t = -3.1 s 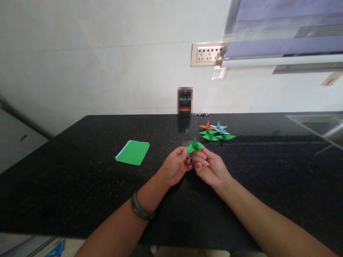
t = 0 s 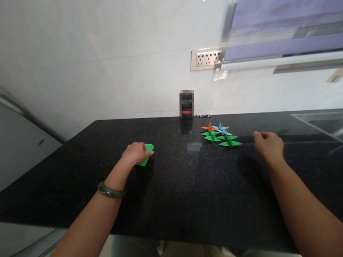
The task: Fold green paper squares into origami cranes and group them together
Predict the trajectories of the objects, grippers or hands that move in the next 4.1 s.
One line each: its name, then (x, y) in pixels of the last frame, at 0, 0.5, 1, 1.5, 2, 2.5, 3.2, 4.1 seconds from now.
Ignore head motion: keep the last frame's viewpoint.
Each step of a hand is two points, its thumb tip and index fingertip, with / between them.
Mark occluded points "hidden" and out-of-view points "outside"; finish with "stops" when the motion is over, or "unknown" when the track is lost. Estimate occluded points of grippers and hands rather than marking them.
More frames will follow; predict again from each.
green paper square: (145, 154) (145, 149) (155, 148) (189, 153) (187, 147) (189, 151) (191, 154) (196, 160)
left hand: (154, 151)/(147, 151) (146, 154)/(145, 158) (158, 153)/(157, 157) (183, 143)/(180, 143) (175, 138)/(183, 143) (184, 146)/(188, 144) (197, 158)/(194, 151) (200, 162)/(197, 165)
right hand: (254, 134)/(254, 137) (228, 137)/(227, 136) (169, 147)/(170, 154) (199, 145)/(201, 149) (197, 155)/(194, 154) (197, 159)/(196, 159) (198, 152)/(201, 156) (195, 150)/(202, 157)

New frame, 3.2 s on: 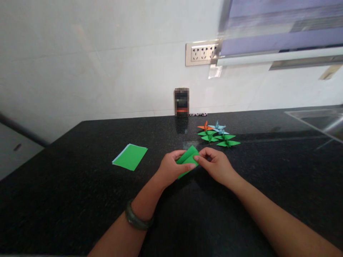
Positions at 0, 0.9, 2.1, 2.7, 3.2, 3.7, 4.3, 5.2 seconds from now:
green paper square: (188, 160) (193, 166) (195, 166) (196, 166) (197, 166) (195, 169) (191, 170) (187, 171)
left hand: (195, 165)/(191, 156) (198, 169)/(195, 171) (200, 169)/(200, 166) (201, 167)/(201, 165) (200, 161)/(204, 170) (198, 163)/(202, 175) (191, 158)/(191, 166) (187, 156)/(186, 165)

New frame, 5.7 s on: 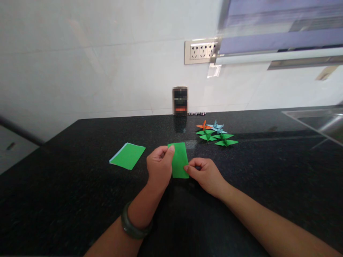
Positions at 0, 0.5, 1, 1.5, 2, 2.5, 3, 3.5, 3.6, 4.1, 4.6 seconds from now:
green paper square: (179, 160) (183, 165) (192, 169) (187, 160) (181, 157) (186, 157) (187, 157) (189, 160) (189, 160) (189, 164) (190, 165)
left hand: (173, 147)/(173, 155) (179, 150)/(177, 158) (196, 161)/(194, 164) (189, 157)/(188, 151) (182, 148)/(184, 152) (183, 149)/(187, 152) (189, 154)/(190, 153) (191, 155)/(192, 156) (191, 156)/(192, 157) (190, 156)/(191, 159) (189, 157)/(190, 163)
right hand: (185, 167)/(189, 175) (187, 157)/(188, 160) (194, 152)/(194, 160) (191, 156)/(192, 160) (188, 164)/(186, 167) (191, 155)/(195, 161) (191, 154)/(195, 161) (193, 152)/(194, 156) (193, 152)/(194, 158) (194, 155)/(193, 161) (194, 156)/(193, 161)

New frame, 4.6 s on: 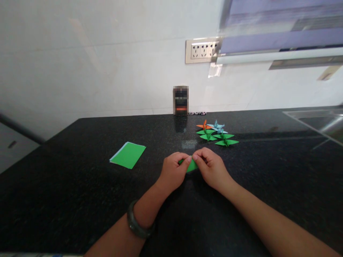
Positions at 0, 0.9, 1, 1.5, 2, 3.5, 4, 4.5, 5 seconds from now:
green paper square: (191, 165) (186, 159) (186, 159) (186, 159) (189, 163) (191, 161) (185, 158) (187, 160) (190, 154)
left hand: (190, 157)/(191, 162) (182, 151)/(184, 155) (182, 151)/(185, 155) (184, 152)/(186, 156) (192, 157)/(191, 160) (192, 155)/(190, 162) (183, 148)/(181, 152) (183, 149)/(184, 159) (184, 150)/(185, 160)
right hand: (195, 156)/(194, 161) (194, 157)/(194, 163) (195, 156)/(195, 163) (191, 160)/(193, 168) (193, 159)/(199, 167) (194, 156)/(197, 163) (192, 158)/(197, 166) (193, 155)/(193, 163) (194, 152)/(197, 162)

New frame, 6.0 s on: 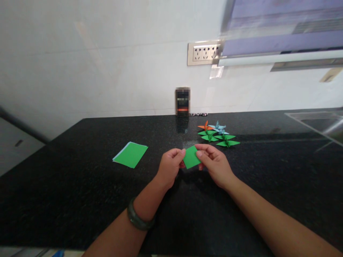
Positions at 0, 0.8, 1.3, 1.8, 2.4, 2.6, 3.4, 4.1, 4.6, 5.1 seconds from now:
green paper square: (191, 157) (195, 155) (195, 155) (188, 164) (193, 167) (194, 167) (188, 171) (188, 171) (190, 164) (189, 165)
left hand: (186, 149)/(186, 158) (189, 153)/(190, 151) (189, 153)/(189, 150) (189, 161)/(190, 158) (194, 163)/(194, 164) (194, 164)/(195, 164) (191, 161)/(193, 160) (193, 162)/(190, 160) (194, 159)/(190, 156) (191, 154)/(189, 159)
right hand: (196, 153)/(194, 148) (198, 152)/(198, 146) (198, 152)/(198, 146) (190, 169)/(190, 149) (196, 158)/(194, 150) (197, 157)/(195, 155) (200, 166)/(192, 166) (201, 167)/(191, 165) (193, 160)/(200, 164) (193, 161)/(200, 165)

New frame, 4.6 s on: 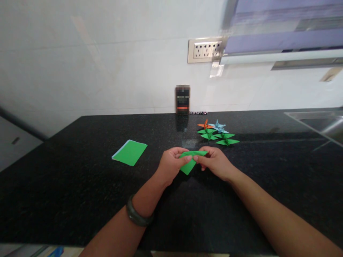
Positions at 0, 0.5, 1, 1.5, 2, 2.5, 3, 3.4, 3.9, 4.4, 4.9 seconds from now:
green paper square: (189, 162) (189, 163) (191, 164) (190, 165) (188, 164) (194, 159) (192, 156) (196, 157) (195, 161) (188, 161) (189, 163)
left hand: (194, 157)/(189, 154) (190, 152)/(189, 157) (192, 157)/(191, 160) (191, 155)/(189, 159) (192, 157)/(190, 162) (193, 153)/(191, 158) (186, 147)/(188, 152) (195, 158)/(189, 149) (193, 156)/(192, 156) (190, 153)/(189, 154) (190, 155)/(192, 157)
right hand: (192, 158)/(199, 162) (193, 159)/(200, 163) (193, 159)/(196, 160) (201, 149)/(208, 158) (198, 159)/(196, 146) (202, 149)/(199, 144) (202, 152)/(196, 153) (197, 151)/(198, 149) (197, 154)/(194, 152) (198, 158)/(188, 157) (197, 157)/(188, 154)

